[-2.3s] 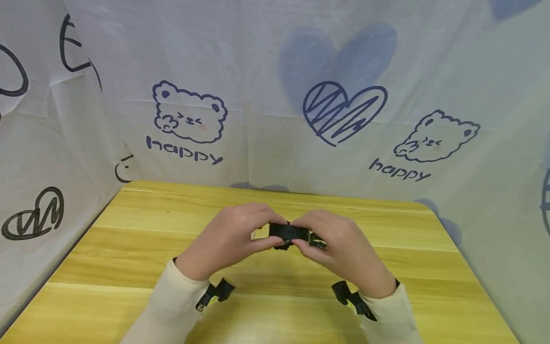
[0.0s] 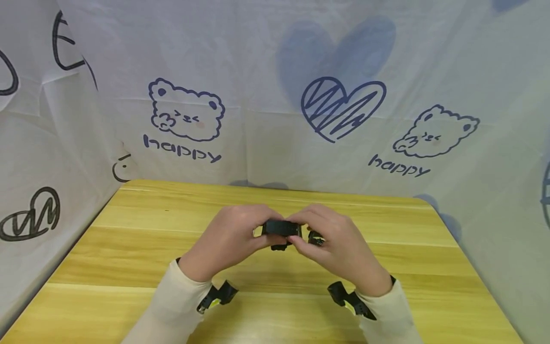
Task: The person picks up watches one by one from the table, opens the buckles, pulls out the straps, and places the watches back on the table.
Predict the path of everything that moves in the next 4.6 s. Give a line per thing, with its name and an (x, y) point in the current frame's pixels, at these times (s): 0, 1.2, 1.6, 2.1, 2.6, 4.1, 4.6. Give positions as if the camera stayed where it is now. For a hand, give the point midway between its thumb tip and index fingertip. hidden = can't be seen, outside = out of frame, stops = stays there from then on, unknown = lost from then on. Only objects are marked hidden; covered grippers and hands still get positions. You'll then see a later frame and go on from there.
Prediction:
black sports watch: (281, 233) (278, 236) (275, 243) (276, 242) (276, 239) (280, 234) (280, 236)

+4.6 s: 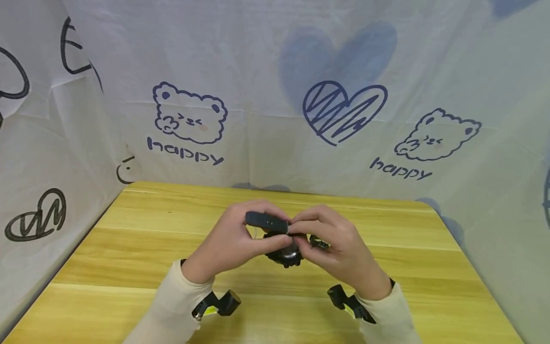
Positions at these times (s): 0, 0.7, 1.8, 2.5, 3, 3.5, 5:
left hand: (289, 229) (286, 231) (282, 237) (280, 241) (278, 244) (275, 243) (276, 236)
right hand: (290, 232) (290, 235) (283, 235) (286, 241) (286, 244) (287, 244) (284, 238)

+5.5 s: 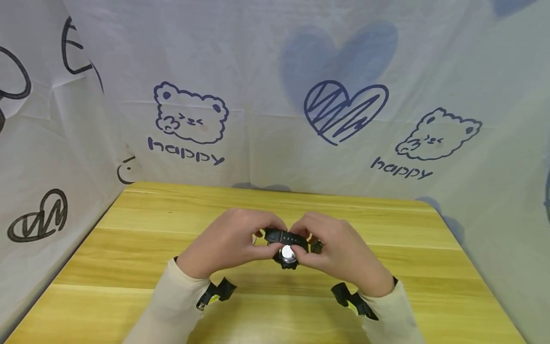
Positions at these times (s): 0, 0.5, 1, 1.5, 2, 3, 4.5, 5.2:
left hand: (282, 238) (286, 237) (286, 236) (286, 229) (287, 234) (287, 232) (283, 228) (282, 220)
right hand: (290, 238) (288, 235) (290, 238) (289, 231) (292, 234) (289, 232) (291, 232) (296, 226)

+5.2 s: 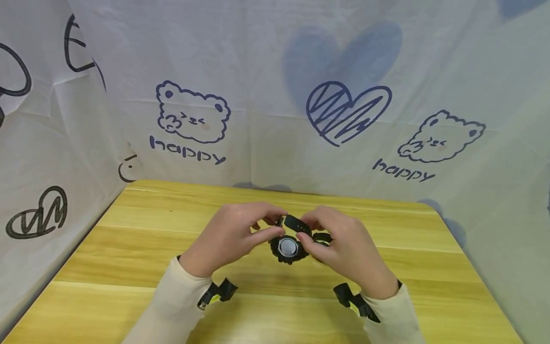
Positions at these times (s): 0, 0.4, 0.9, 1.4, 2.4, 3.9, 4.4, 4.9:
black sports watch: (289, 242) (292, 244) (289, 244) (283, 253) (277, 247) (287, 251) stops
left hand: (283, 221) (282, 219) (281, 219) (277, 216) (272, 221) (260, 197) (281, 214) (301, 235)
right hand: (297, 228) (296, 224) (301, 223) (295, 228) (283, 218) (316, 224) (319, 230) (325, 241)

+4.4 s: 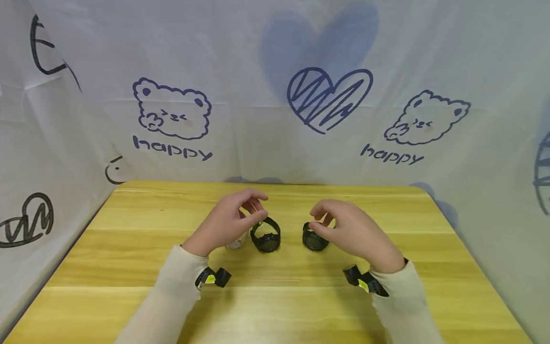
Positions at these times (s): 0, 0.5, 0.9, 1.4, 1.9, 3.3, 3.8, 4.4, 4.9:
black sports watch: (315, 237) (315, 237) (315, 236) (314, 236) (308, 228) (273, 205) (259, 211) (262, 217) (262, 219)
left hand: (268, 205) (291, 225) (294, 226) (298, 229) (296, 224) (269, 195) (262, 209) (263, 214) (260, 217)
right hand: (307, 219) (315, 229) (314, 234) (315, 237) (308, 230) (282, 219) (263, 207) (269, 215) (268, 218)

